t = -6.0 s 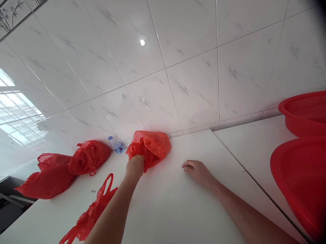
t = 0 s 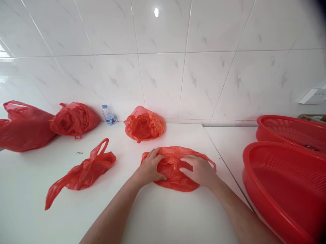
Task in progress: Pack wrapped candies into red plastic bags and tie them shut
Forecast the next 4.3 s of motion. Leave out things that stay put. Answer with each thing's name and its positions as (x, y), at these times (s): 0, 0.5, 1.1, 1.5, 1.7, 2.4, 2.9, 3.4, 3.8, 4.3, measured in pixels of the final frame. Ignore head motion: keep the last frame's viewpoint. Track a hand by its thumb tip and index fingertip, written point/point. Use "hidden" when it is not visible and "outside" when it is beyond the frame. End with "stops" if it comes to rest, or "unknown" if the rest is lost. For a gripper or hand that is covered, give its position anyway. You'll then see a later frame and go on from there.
empty red plastic bag: (176, 169) (175, 168) (175, 170) (169, 172) (170, 173) (173, 177) (176, 178) (177, 177) (185, 177) (183, 170)
left hand: (164, 179)/(165, 158) (170, 184)/(171, 186) (162, 161)/(164, 157) (149, 154)/(146, 150) (148, 154)/(148, 156) (147, 153)/(148, 155) (149, 155)/(150, 156) (145, 155)/(144, 151) (160, 160)/(156, 146) (161, 157)/(152, 142)
right hand: (183, 168)/(179, 160) (175, 167)/(172, 158) (176, 159)/(179, 162) (180, 168)/(182, 166) (183, 177)/(180, 169) outside/(212, 228) outside/(212, 227) (214, 242)/(207, 226) (173, 212)/(166, 212) (172, 182)/(173, 187)

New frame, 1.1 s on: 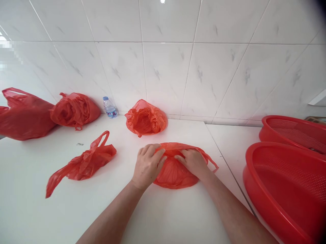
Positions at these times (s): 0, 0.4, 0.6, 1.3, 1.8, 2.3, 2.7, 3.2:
empty red plastic bag: (176, 166) (169, 168) (170, 169) (174, 173) (176, 174) (177, 174) (188, 174) (184, 166)
left hand: (163, 156)/(165, 152) (150, 149)/(147, 145) (149, 149)/(149, 151) (147, 148)/(149, 150) (150, 150)/(151, 151) (146, 150)/(145, 146) (161, 155)/(157, 142) (162, 153)/(153, 137)
right hand: (177, 155)/(179, 158) (181, 165)/(182, 163) (183, 173)/(180, 165) (218, 242)/(210, 223) (219, 243)/(210, 223) (211, 237)/(205, 222) (174, 209)/(166, 207) (172, 178)/(173, 182)

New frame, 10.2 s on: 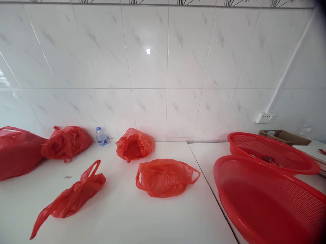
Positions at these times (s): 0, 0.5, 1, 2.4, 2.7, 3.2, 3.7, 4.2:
empty red plastic bag: (165, 178) (165, 178) (165, 178) (167, 170) (168, 168) (172, 158) (177, 152) (176, 151)

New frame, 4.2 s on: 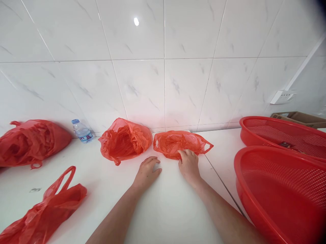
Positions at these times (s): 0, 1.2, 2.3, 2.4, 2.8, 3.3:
empty red plastic bag: (179, 144) (180, 140) (176, 160) (177, 161) (175, 162) (174, 163)
left hand: (158, 169)/(161, 164) (158, 170)/(160, 165) (151, 165)/(145, 153) (151, 166)/(146, 153) (149, 172)/(145, 160) (148, 172)/(143, 161)
right hand: (183, 159)/(178, 152) (177, 164)/(174, 157) outside/(194, 230) outside outside outside

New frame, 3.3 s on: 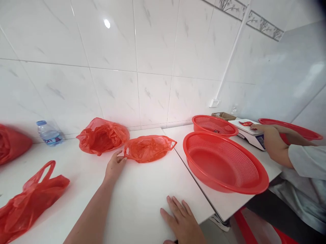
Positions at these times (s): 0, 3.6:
empty red plastic bag: (148, 148) (144, 160)
red plastic colander basket: (223, 162) (213, 123)
left hand: (127, 156)/(123, 150) (118, 154)/(116, 152)
right hand: (164, 241)/(160, 211) (209, 133)/(207, 129)

